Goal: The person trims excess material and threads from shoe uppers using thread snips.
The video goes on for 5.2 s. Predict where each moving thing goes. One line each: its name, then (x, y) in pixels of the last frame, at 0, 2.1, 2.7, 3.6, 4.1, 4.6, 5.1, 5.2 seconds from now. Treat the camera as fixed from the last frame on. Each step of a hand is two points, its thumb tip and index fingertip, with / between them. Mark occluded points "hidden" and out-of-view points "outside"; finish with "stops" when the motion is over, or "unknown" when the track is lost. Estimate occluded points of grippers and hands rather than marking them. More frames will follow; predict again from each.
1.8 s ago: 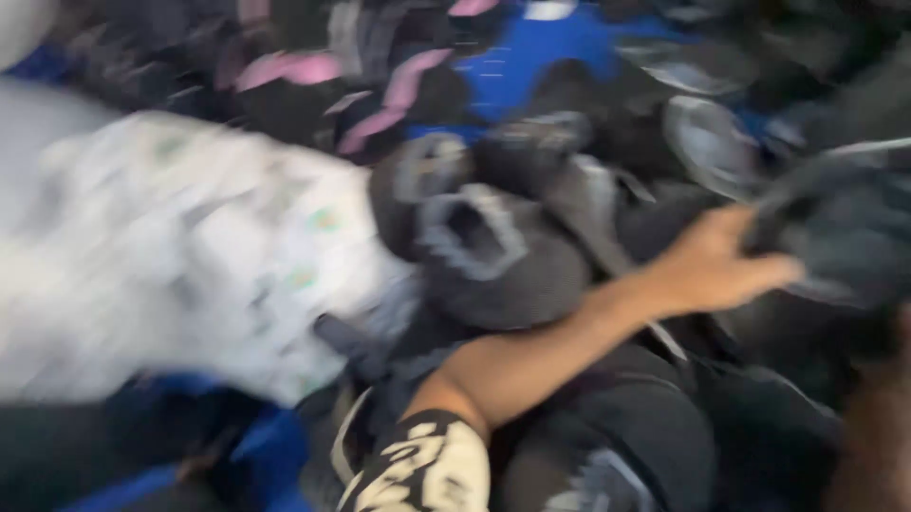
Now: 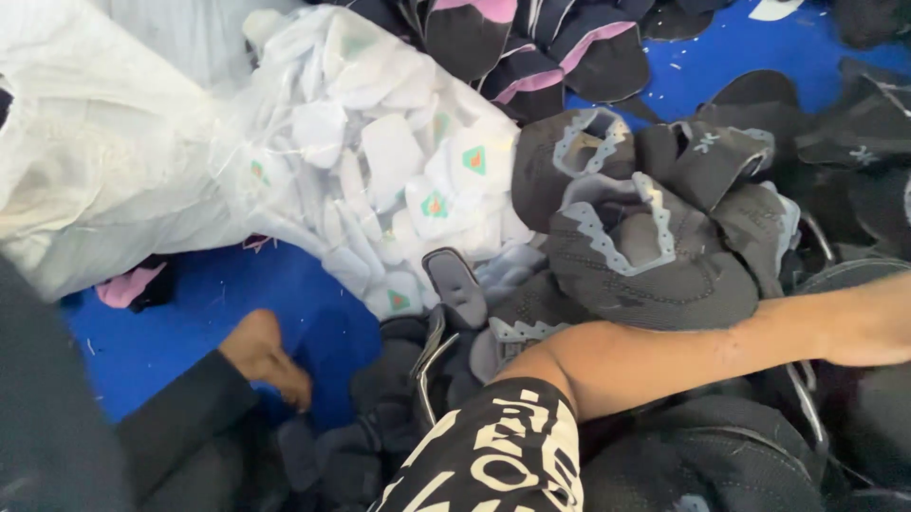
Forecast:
red-handled thread snips: hidden outside outside outside (846, 454) outside (882, 413) (880, 420)
dark knit shoe upper with grey eyelets: hidden hidden hidden (802, 217) (906, 249) outside outside outside
dark shoe upper with grey lining: hidden hidden outside (858, 371) (793, 429) stops

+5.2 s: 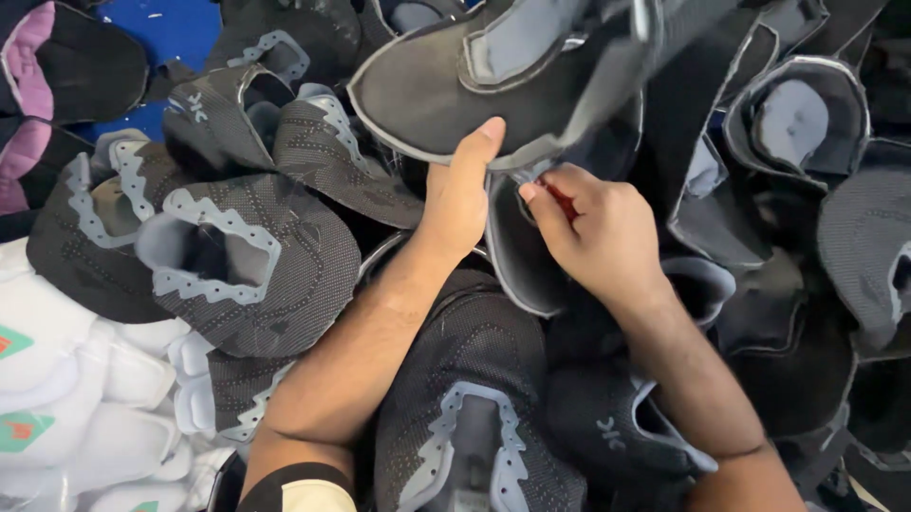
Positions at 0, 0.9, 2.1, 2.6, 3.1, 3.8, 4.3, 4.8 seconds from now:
red-handled thread snips: (552, 196) hidden (738, 196) (630, 158) (657, 160) hidden hidden (733, 147)
dark knit shoe upper with grey eyelets: (505, 74) (504, 63) (521, 112) (529, 87) (475, 113) (469, 275) (508, 332) (600, 128)
dark shoe upper with grey lining: hidden hidden (809, 16) (809, 16) (809, 16) (750, 79) (792, 71) outside
left hand: (484, 128)/(505, 114) (437, 128)/(448, 106) (654, 181)/(683, 69) (572, 127)/(573, 29) (426, 99)/(471, 48) (484, 227)/(494, 261) (535, 236)/(553, 264) (492, 112)/(561, 122)
right hand: (528, 195)/(545, 190) (550, 158)/(552, 169) (749, 178)/(662, 190) (645, 143)/(611, 184) (696, 138)/(647, 183) (630, 208)/(621, 241) (604, 203)/(583, 211) (760, 150)/(698, 159)

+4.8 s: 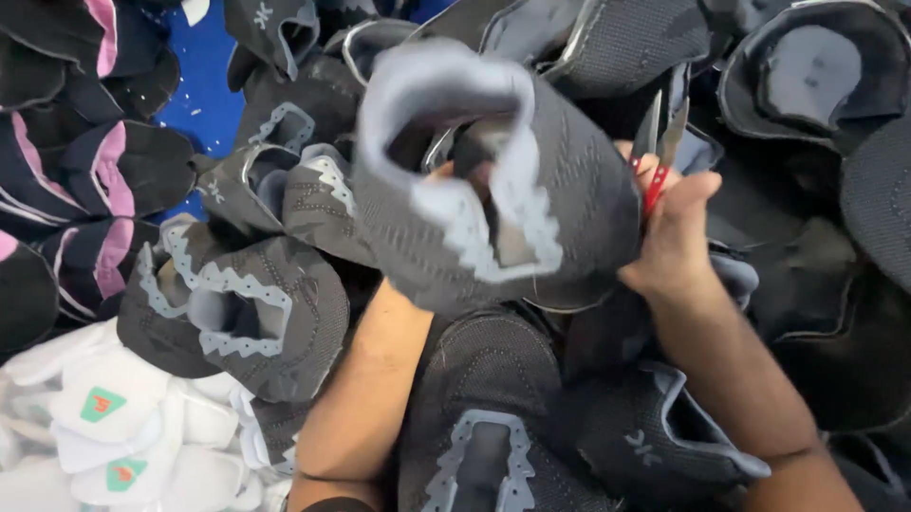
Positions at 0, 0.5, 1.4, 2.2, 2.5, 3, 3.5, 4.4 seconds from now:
red-handled thread snips: (658, 159) (712, 158) (564, 179) (614, 180) (568, 197) (586, 185) (581, 187) (763, 194)
dark knit shoe upper with grey eyelets: (491, 178) (499, 153) (449, 119) (549, 103) (453, 99) (509, 101) (528, 114) (529, 161)
left hand: (366, 194)/(427, 190) (366, 203)/(429, 157) (435, 188)/(435, 170) (492, 162)/(496, 108) (414, 172)/(413, 107) (494, 186)/(479, 152) (497, 180)/(476, 132) (408, 233)/(467, 170)
right hand: (691, 155)/(621, 178) (620, 159)/(666, 180) (543, 187)/(576, 183) (592, 189)/(618, 197) (549, 215)/(581, 210) (566, 198)/(599, 192) (567, 198)/(586, 192) (664, 185)/(692, 144)

